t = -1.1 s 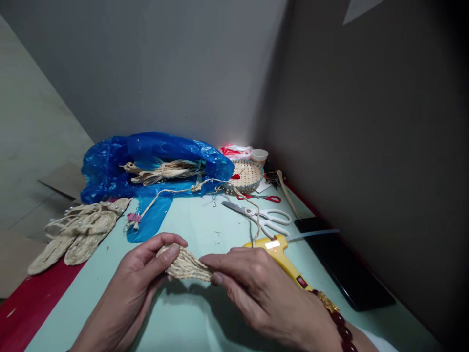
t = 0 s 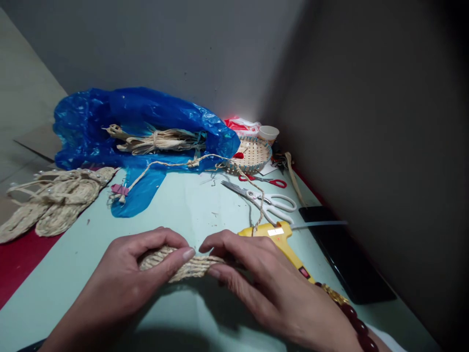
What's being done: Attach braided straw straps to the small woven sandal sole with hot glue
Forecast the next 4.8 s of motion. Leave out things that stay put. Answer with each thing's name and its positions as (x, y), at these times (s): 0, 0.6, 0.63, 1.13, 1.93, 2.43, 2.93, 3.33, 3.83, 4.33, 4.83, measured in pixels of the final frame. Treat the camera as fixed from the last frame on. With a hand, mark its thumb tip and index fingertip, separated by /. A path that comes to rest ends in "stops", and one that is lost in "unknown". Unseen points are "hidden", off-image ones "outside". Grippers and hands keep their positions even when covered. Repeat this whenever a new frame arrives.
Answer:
small woven sandal sole: (183, 265) (178, 279) (178, 280) (190, 278) (196, 268) (191, 253) (196, 218) (180, 207) (227, 231) (239, 233) (244, 235)
left hand: (196, 248)/(189, 262) (188, 235)/(195, 255) (186, 230)/(198, 251) (200, 266)/(199, 282) (202, 260)/(209, 262) (191, 244)/(202, 246) (107, 194)/(125, 193) (200, 206)/(203, 205) (242, 245)/(238, 215) (257, 254)/(249, 236) (250, 258)/(246, 263)
right hand: (211, 268)/(200, 260) (208, 283)/(203, 274) (208, 283)/(203, 275) (219, 278)/(211, 266) (227, 255)/(215, 249) (222, 250)/(216, 246) (221, 223)/(223, 224) (218, 234)/(220, 234) (236, 215)/(229, 212) (244, 208)/(247, 216) (245, 210)/(251, 225)

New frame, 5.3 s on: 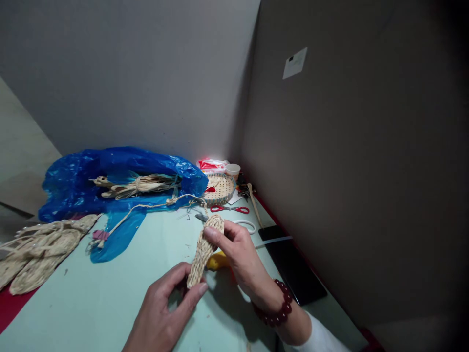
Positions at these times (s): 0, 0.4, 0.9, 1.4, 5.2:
small woven sandal sole: (204, 249) (206, 243) (195, 264) (147, 322) hidden
white-handled scissors: (233, 225) (233, 225) (233, 225) (233, 225) (251, 215)
left hand: (209, 281)/(204, 288) (210, 284)/(207, 284) (154, 253)/(153, 247) (142, 307)/(158, 277) unknown
right hand: (203, 230)/(208, 242) (198, 238)/(205, 252) (185, 255)/(202, 271) (151, 323)/(158, 326) (263, 230)/(255, 213)

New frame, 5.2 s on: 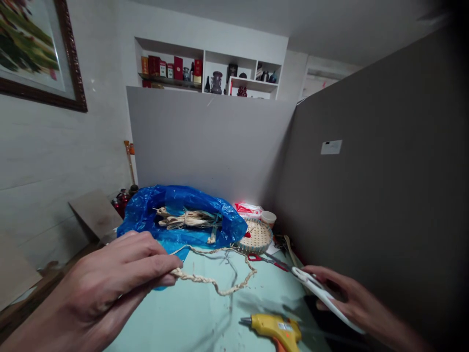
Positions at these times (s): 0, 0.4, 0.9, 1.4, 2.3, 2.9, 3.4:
small woven sandal sole: hidden hidden hidden hidden hidden (180, 285) (203, 303)
white-handled scissors: (300, 275) (265, 292) (266, 303) (267, 315) (270, 295) (282, 271) (279, 272)
yellow hot glue gun: (279, 330) (279, 330) (279, 330) (279, 330) (279, 330) (279, 330) (293, 335)
long braided straw strand: hidden hidden hidden (237, 249) (238, 250) (241, 261) (239, 250)
right hand: (315, 297)/(301, 273) outside/(262, 290) (280, 351)/(263, 294) outside/(262, 307) (268, 308)/(262, 293) (286, 281)/(283, 269) (290, 329)/(301, 344)

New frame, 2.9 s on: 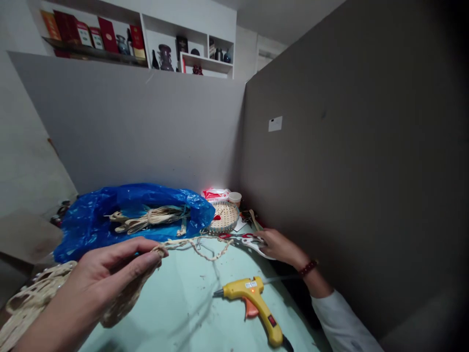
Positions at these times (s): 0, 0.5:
small woven sandal sole: (130, 291) (161, 299)
long braided straw strand: (205, 244) (202, 234)
left hand: (162, 253)/(161, 250) (180, 246)/(179, 243)
right hand: (252, 248)/(250, 240) (256, 286)/(265, 294)

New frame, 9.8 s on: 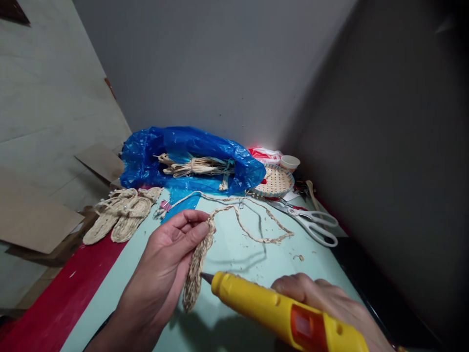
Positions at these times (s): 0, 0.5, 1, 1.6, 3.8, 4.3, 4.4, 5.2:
small woven sandal sole: (197, 266) (198, 269) (196, 264) (186, 267) (225, 291) (225, 292) (221, 291) (206, 286)
yellow hot glue gun: hidden hidden (286, 281) (313, 298) (318, 297) stops
left hand: (216, 225)/(205, 217) (217, 227)/(207, 218) (210, 225)/(200, 216) (206, 225)/(198, 221) unknown

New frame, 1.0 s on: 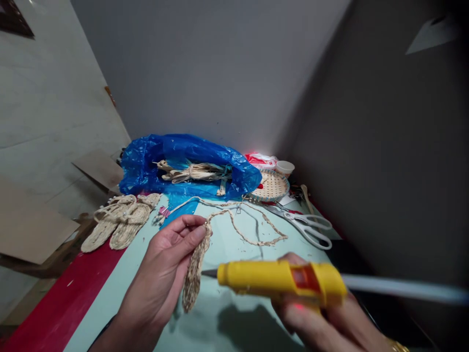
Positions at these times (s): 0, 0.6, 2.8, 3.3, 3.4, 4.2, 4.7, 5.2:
small woven sandal sole: (196, 268) (186, 271) (224, 291) (223, 293) (219, 292) (205, 289) (204, 290) (205, 286)
yellow hot glue gun: (280, 281) (308, 300) (313, 298) stops
right hand: (279, 296)/(276, 295) (297, 282)/(307, 316) (258, 279)/(232, 280) (258, 287)/(231, 271) (253, 294)/(226, 269) (229, 287)/(217, 280) (228, 293)/(212, 277) (224, 288)/(210, 277)

